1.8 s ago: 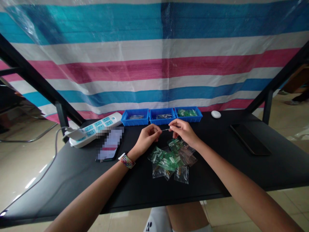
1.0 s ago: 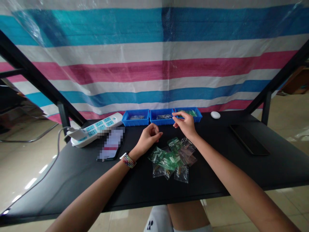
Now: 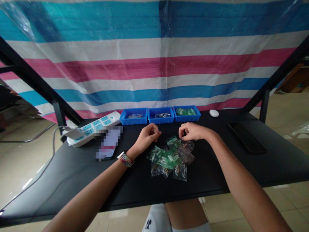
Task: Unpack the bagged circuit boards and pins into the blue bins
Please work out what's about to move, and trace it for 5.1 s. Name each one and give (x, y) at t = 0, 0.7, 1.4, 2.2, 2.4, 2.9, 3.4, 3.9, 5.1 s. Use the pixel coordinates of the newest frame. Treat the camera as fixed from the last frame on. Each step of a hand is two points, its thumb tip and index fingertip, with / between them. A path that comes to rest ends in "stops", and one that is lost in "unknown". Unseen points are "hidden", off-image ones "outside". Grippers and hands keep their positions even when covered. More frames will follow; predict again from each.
thin metal pin: hidden (181, 137) (166, 133) (163, 131) (163, 131) (161, 131) (163, 130) stops
left hand: (163, 133)/(157, 134) (163, 133)/(157, 133) (166, 137)/(165, 138) (164, 133)/(161, 133) (164, 134)/(161, 133) (158, 127)/(157, 136) (162, 130)/(158, 132) stops
right hand: (184, 140)/(181, 140) (184, 137)/(179, 138) (165, 135)/(168, 131) (164, 129)/(166, 135) (164, 130)/(166, 135) (165, 132)/(165, 132) (168, 124)/(168, 132) (166, 128)/(168, 130) (166, 127)/(167, 127)

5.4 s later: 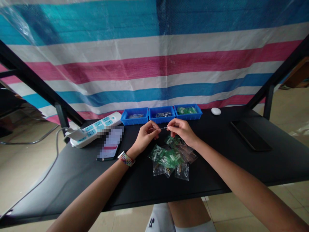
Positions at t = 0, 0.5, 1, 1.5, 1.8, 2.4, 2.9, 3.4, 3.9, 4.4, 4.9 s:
thin metal pin: (164, 128) (167, 113) hidden hidden hidden hidden hidden hidden hidden hidden hidden
thin metal pin: hidden hidden hidden (181, 136) (172, 132) (163, 129) stops
left hand: (163, 130)/(157, 131) (160, 129)/(157, 127) (161, 130)/(158, 129) (159, 131)/(158, 129) (160, 131)/(159, 131) (161, 128)/(161, 136) (163, 131)/(159, 134) (164, 132)/(158, 133) (159, 130)/(158, 135) (165, 132)/(159, 133) (164, 132)/(159, 132)
right hand: (167, 128)/(169, 128) (172, 118)/(171, 115) (181, 134)/(178, 135) (183, 137)/(181, 137) (174, 133)/(172, 132) (167, 126)/(166, 127) (166, 129)/(166, 128) (166, 126)/(168, 133) (165, 132)/(165, 132) (166, 132)/(164, 125) (166, 128)/(169, 132)

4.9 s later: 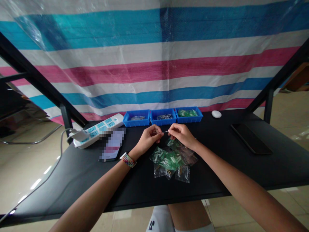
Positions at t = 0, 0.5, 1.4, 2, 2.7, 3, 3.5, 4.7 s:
thin metal pin: (166, 131) (168, 122) hidden hidden hidden hidden hidden hidden
thin metal pin: hidden hidden hidden (178, 132) (169, 131) (168, 133) (166, 132) (165, 132)
right hand: (167, 131)/(170, 134) (171, 124)/(174, 126) (182, 140)/(179, 139) (181, 132)/(176, 133) (171, 131)/(171, 130) (170, 132)/(171, 131) (168, 132)/(169, 130) (167, 132)/(169, 131)

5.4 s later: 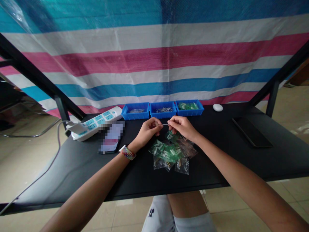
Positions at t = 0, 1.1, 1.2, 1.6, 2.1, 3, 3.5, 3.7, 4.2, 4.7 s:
thin metal pin: (165, 124) (166, 123) (166, 123) (165, 124) (173, 107) hidden hidden hidden hidden hidden
thin metal pin: hidden hidden hidden hidden hidden (184, 133) (167, 126) (165, 128) (166, 125) (165, 124)
left hand: (164, 126)/(160, 126) (162, 126)/(160, 127) (163, 126)/(160, 127) (164, 126)/(160, 125) (161, 126)/(160, 124) (162, 127)/(161, 126) (161, 123)/(163, 131) (163, 125)/(161, 133) (165, 127)/(161, 127) (162, 124)/(159, 124)
right hand: (167, 122)/(169, 126) (170, 118)/(170, 123) (170, 118)/(171, 125) (168, 122)/(170, 126) (177, 107)/(178, 108) (186, 134)/(185, 133) (170, 128)/(172, 127) (169, 129)/(170, 128) (169, 121)/(170, 125) (167, 125)/(171, 124)

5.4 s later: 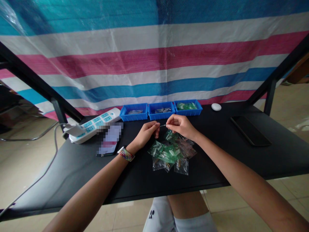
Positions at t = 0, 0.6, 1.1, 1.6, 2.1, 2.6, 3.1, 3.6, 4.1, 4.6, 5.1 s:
thin metal pin: (163, 126) (165, 125) (167, 117) hidden hidden hidden hidden hidden hidden hidden hidden
thin metal pin: hidden hidden hidden hidden (197, 134) (171, 126) (164, 126) stops
left hand: (161, 123)/(159, 131) (163, 126)/(159, 127) (162, 126)/(158, 124) (162, 126)/(159, 126) (162, 127)/(160, 126) (161, 124)/(161, 128) (161, 123)/(158, 133) (161, 125)/(158, 129) stops
right hand: (165, 128)/(168, 126) (169, 120)/(170, 122) (171, 117)/(173, 118) (182, 118)/(181, 117) (196, 136)/(197, 133) (177, 127)/(178, 126) (168, 127)/(170, 126) (168, 120)/(169, 122) (167, 122)/(169, 128) (166, 124)/(168, 124) (166, 124)/(167, 121)

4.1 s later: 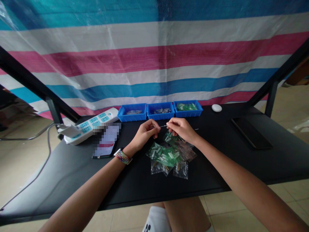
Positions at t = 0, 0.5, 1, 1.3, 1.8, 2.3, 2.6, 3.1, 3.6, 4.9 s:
thin metal pin: (163, 126) (162, 125) (163, 125) (164, 126) (165, 118) hidden hidden hidden hidden hidden
thin metal pin: hidden hidden hidden hidden hidden (182, 131) (181, 131) (173, 128) (161, 126) (161, 126)
left hand: (161, 129)/(158, 129) (157, 123)/(158, 131) (160, 127)/(157, 130) (160, 129)/(157, 129) (159, 127)/(157, 121) (159, 127)/(158, 124) (159, 127)/(159, 125) (159, 127)/(159, 127) (160, 125)/(158, 132) (158, 124)/(157, 131)
right hand: (166, 124)/(168, 129) (165, 125)/(167, 125) (165, 125)/(166, 122) (167, 121)/(169, 127) (169, 119)/(171, 119) (181, 113)/(180, 114) (181, 132)/(179, 130) (172, 125)/(171, 125) (166, 125)/(167, 125) (164, 127)/(166, 126)

